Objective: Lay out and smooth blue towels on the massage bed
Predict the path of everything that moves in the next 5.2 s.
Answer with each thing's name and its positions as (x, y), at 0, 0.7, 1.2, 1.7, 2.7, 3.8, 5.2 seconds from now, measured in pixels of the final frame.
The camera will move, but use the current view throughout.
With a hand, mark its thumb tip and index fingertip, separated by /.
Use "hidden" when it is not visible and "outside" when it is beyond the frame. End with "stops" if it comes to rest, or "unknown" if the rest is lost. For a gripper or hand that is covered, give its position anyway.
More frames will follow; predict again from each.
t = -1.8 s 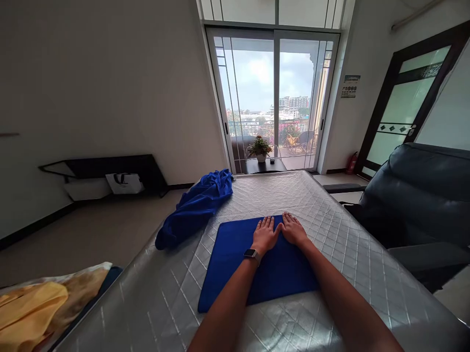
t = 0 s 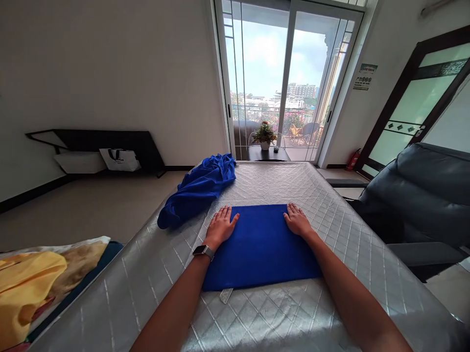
left hand: (237, 215)/(230, 207) (269, 210)/(261, 204) (292, 210)/(288, 205) (290, 211)/(287, 205) (282, 214)/(281, 205) (241, 217)/(241, 207) (237, 216)/(233, 207)

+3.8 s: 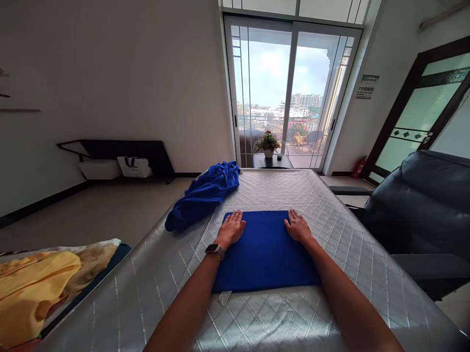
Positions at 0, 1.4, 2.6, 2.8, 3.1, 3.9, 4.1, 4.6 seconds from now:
left hand: (243, 222)/(244, 212) (239, 221)/(236, 212) (299, 230)/(296, 220) (297, 231)/(293, 221) (295, 231)/(291, 220) (261, 234)/(256, 223) (252, 234)/(248, 223) (240, 234)/(235, 223)
right hand: (285, 220)/(289, 211) (286, 229)/(291, 219) (291, 235)/(289, 221) (292, 235)/(288, 221) (290, 232)/(290, 221) stops

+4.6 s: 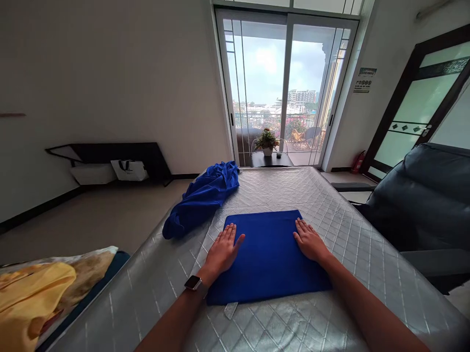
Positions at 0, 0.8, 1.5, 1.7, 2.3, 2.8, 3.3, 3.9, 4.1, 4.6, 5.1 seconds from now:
left hand: (243, 238)/(237, 226) (243, 239)/(237, 226) (273, 244)/(271, 228) (303, 229)/(298, 218) (300, 222)/(293, 214) (282, 221)/(276, 213) (262, 221)/(257, 213) (238, 221)/(238, 214) (240, 221)/(237, 214) stops
right hand: (295, 233)/(296, 221) (292, 219)/(293, 211) stops

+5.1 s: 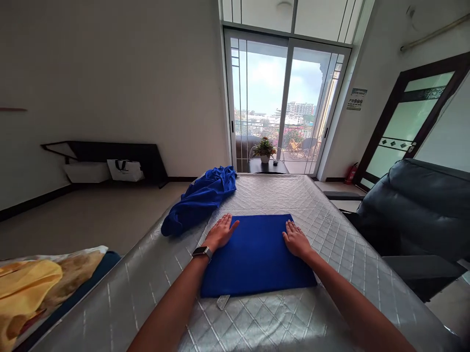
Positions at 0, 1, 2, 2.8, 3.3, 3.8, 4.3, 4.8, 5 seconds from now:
left hand: (237, 223)/(231, 216) (292, 239)/(287, 226) (251, 249)/(245, 235) (238, 249)/(229, 235) (238, 249)/(228, 235) (236, 246)/(227, 233) (303, 255)/(295, 240) (266, 257)/(259, 240) (243, 256)/(237, 240)
right hand: (283, 234)/(286, 224) (286, 241)/(287, 228) (284, 240)/(287, 229) (285, 240)/(288, 229) (286, 254)/(290, 240) (287, 253)/(290, 239) (293, 257)/(290, 241) unknown

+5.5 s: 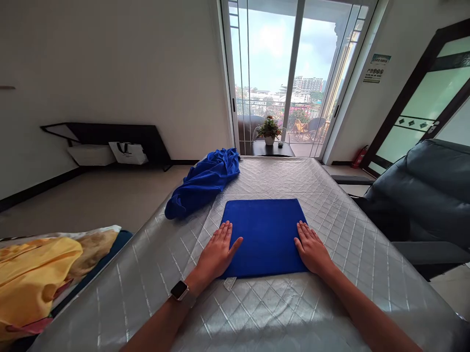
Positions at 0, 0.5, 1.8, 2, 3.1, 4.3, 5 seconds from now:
left hand: (240, 241)/(232, 225) (240, 241)/(232, 224) (313, 258)/(304, 235) (314, 258)/(304, 234) (297, 261)/(290, 236) (241, 260)/(233, 237) (239, 258)/(229, 236)
right hand: (295, 239)/(296, 224) (297, 251)/(299, 234) (300, 256)/(298, 237) (300, 256)/(298, 238) (298, 254)/(300, 236) stops

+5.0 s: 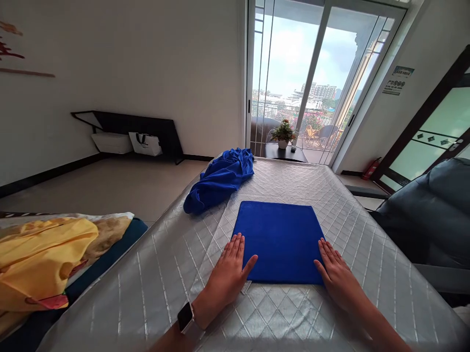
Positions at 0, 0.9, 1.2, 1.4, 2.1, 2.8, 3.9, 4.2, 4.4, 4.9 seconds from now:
left hand: (255, 259)/(245, 235) (251, 256)/(242, 233) (250, 256)/(241, 233) (248, 255)/(238, 233) (318, 236)/(308, 222) (276, 232)/(267, 218) unknown
right hand: (315, 262)/(317, 242) (306, 233)/(309, 221) stops

